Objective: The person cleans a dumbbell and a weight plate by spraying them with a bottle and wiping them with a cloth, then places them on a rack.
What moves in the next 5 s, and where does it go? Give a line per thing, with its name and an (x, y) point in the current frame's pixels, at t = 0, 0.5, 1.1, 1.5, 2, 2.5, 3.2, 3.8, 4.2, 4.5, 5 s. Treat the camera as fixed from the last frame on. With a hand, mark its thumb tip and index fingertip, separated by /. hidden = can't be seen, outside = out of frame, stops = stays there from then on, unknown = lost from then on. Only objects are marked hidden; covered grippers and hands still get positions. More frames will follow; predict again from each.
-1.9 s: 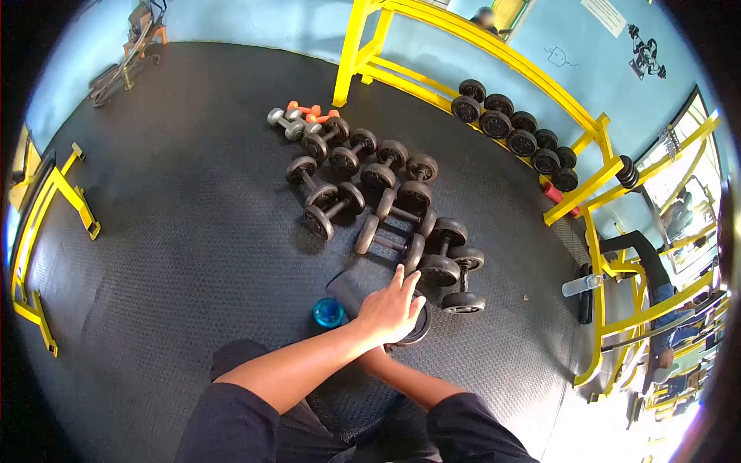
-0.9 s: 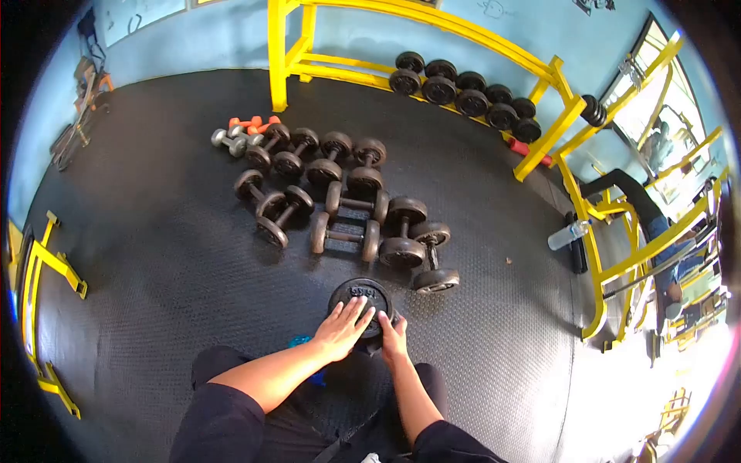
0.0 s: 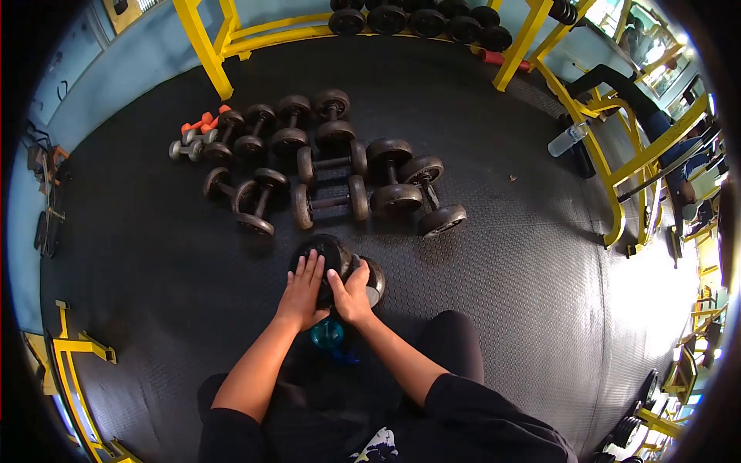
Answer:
black dumbbell with chrome handle: (338, 275) (319, 274) (301, 282) (360, 292) (409, 310) (411, 307) (411, 306) (410, 304) (393, 294) stops
gray and blue cloth: (357, 273) (365, 324) (358, 286) (409, 284) (446, 298) (427, 338) (423, 339) (474, 313) (430, 286) (410, 281) (434, 266)
blue spray bottle: (328, 336) (328, 336) (328, 336) (328, 336) (328, 336) (330, 334) (301, 324) (297, 335) stops
left hand: (327, 313)/(324, 259) (296, 285)/(271, 254) (279, 303)/(256, 296) (331, 303)/(303, 288) (364, 354)/(346, 306) (343, 353)/(351, 342) (305, 326)/(290, 319) (328, 327)/(312, 329) (362, 278)/(351, 278) (358, 284)/(352, 288) (357, 278)/(350, 280)
right hand: (329, 273)/(361, 260) (375, 320)/(378, 307) (319, 292)/(343, 266) (377, 305)/(405, 288) (418, 311)/(446, 298) (418, 304)/(445, 289) (420, 301)/(446, 290) (485, 307)/(483, 297) (423, 314)/(419, 291) (410, 266)/(411, 265) (416, 293)/(419, 271)

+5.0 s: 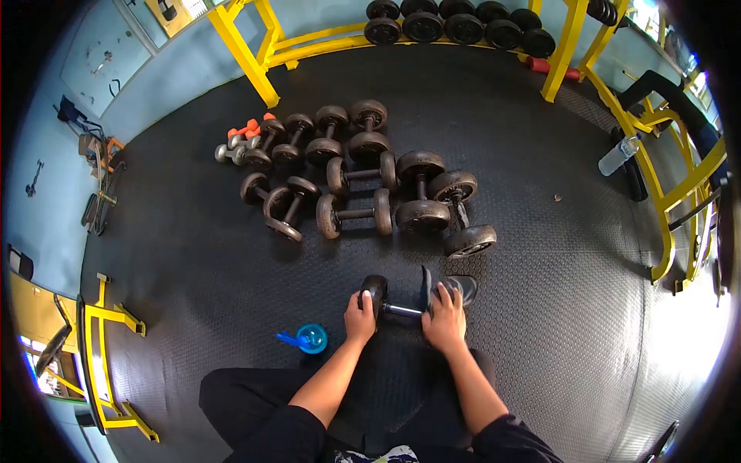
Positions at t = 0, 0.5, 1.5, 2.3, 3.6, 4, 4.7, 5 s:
gray and blue cloth: (449, 291) (432, 340) (358, 279) (372, 307) (383, 318) (389, 322) (433, 302) (440, 289)
left hand: (365, 293)/(362, 294) (372, 284)/(367, 287) (345, 292)/(361, 295) (328, 287)/(364, 285) (377, 279)/(370, 273) (379, 278)/(372, 273) (377, 281)/(369, 274) (376, 284)/(368, 276)
right hand: (426, 317)/(433, 294) (415, 378)/(419, 356) (353, 289)/(355, 280) (361, 346)/(372, 322) (369, 326)/(374, 318) (374, 328)/(376, 331) (427, 328)/(430, 316) (420, 306)/(423, 302)

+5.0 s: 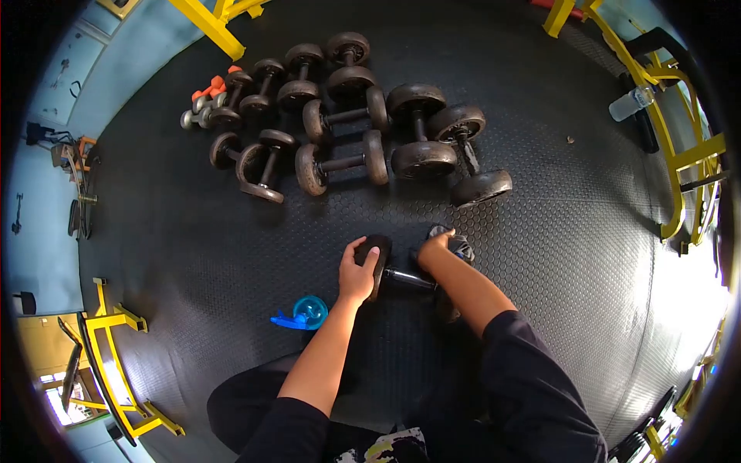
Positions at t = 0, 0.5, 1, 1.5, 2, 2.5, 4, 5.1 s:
black dumbbell with chrome handle: (408, 278) (415, 281) (414, 278) (415, 277) (417, 273) (417, 272) (411, 373) (399, 259)
gray and blue cloth: (449, 244) (444, 274) (428, 280) (433, 272) (398, 251) (418, 259) (379, 330) (392, 316)
left hand: (376, 248)/(366, 238) (378, 244)/(368, 235) (380, 242)/(369, 233) (379, 243)/(369, 235) (378, 242)/(367, 234) (378, 239)/(368, 234) (341, 395)/(339, 342) (323, 271)/(326, 258)
right hand: (427, 265)/(430, 259) (432, 318)/(434, 303) (426, 299)/(423, 285) (421, 313)/(419, 306) (392, 286)/(399, 263) (409, 283)/(413, 273) (386, 330)/(389, 317) (402, 293)/(405, 283)

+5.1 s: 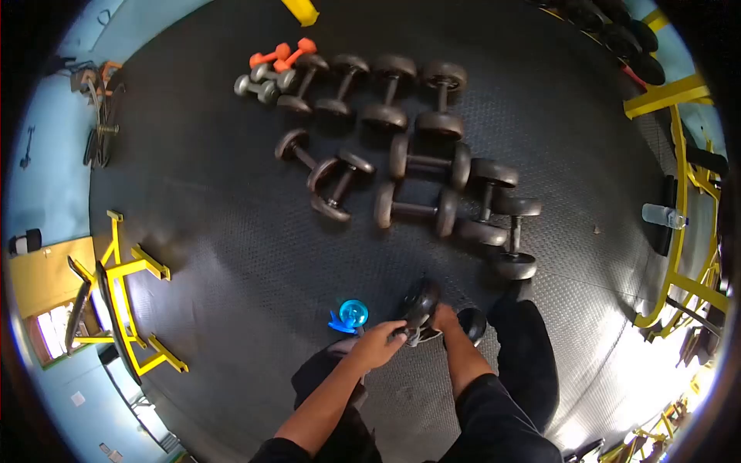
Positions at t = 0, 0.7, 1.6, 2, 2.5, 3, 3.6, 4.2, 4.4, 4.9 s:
black dumbbell with chrome handle: (443, 317) hidden hidden outside outside outside outside outside outside outside
right hand: (430, 319)/(433, 310) (715, 259)/(702, 241) outside outside outside outside outside (509, 6)/(487, 16) (542, 116)/(521, 112) (423, 390)/(423, 375)

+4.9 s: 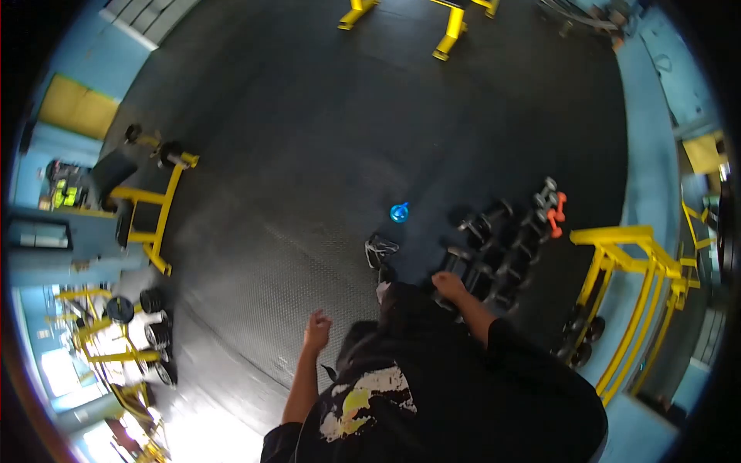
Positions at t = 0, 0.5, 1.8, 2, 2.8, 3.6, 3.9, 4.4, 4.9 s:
worn black plate dumbbell: (421, 313) (421, 313) (424, 318) (421, 315) (398, 267) (406, 246) stops
left hand: (328, 319)/(321, 311) (338, 216)/(343, 208) (385, 248)/(390, 249) (384, 249)/(391, 251) (405, 249)/(400, 254) (415, 232)/(413, 231) (412, 230)/(416, 225) (386, 217)/(406, 197) (402, 219)/(415, 211)
right hand: (434, 278)/(434, 277) (402, 333)/(400, 333) (404, 314)/(415, 316) (403, 312)/(412, 314) (399, 268)/(400, 275) (428, 243)/(423, 250) (429, 248)/(424, 252) (382, 245)/(384, 253) (381, 251)/(381, 251)

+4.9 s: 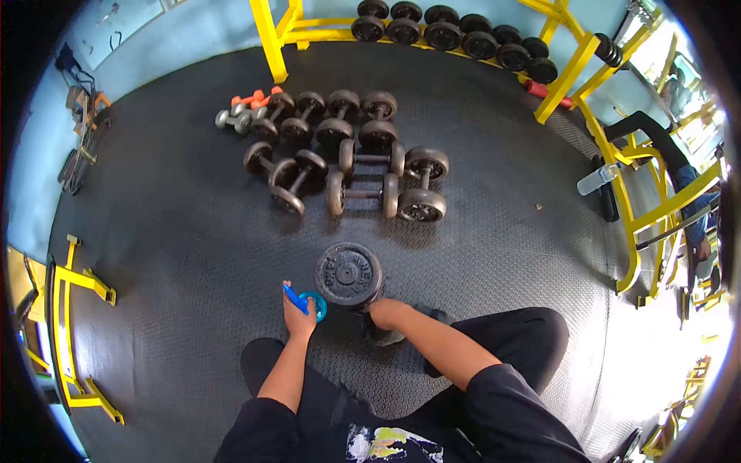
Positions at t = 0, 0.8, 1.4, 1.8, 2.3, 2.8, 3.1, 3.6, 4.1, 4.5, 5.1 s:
gray and blue cloth: (397, 325) (450, 243) (455, 216) (468, 228) (427, 206) (388, 195) (394, 208) (370, 279) (362, 285) (346, 271) (348, 259)
blue spray bottle: (308, 304) (339, 344) (344, 349) (313, 322) (298, 278) (300, 266) (299, 267) (294, 276) stops
left hand: (308, 301)/(286, 283) (340, 330)/(335, 311) (347, 333)/(342, 321) (309, 310)/(295, 292) (298, 264)/(284, 248) (304, 268)/(290, 246) (304, 268)/(286, 241) (305, 297)/(281, 275) (317, 295)/(313, 274) stops
right hand: (378, 318)/(377, 318) (456, 218)/(439, 216) (485, 183)/(468, 187) (464, 197)/(465, 171) (432, 179)/(426, 185) (385, 202)/(399, 185) (408, 208)/(405, 199) (384, 260)/(386, 253) (359, 318)/(364, 288) (329, 317)/(327, 285) (326, 287)/(327, 257)

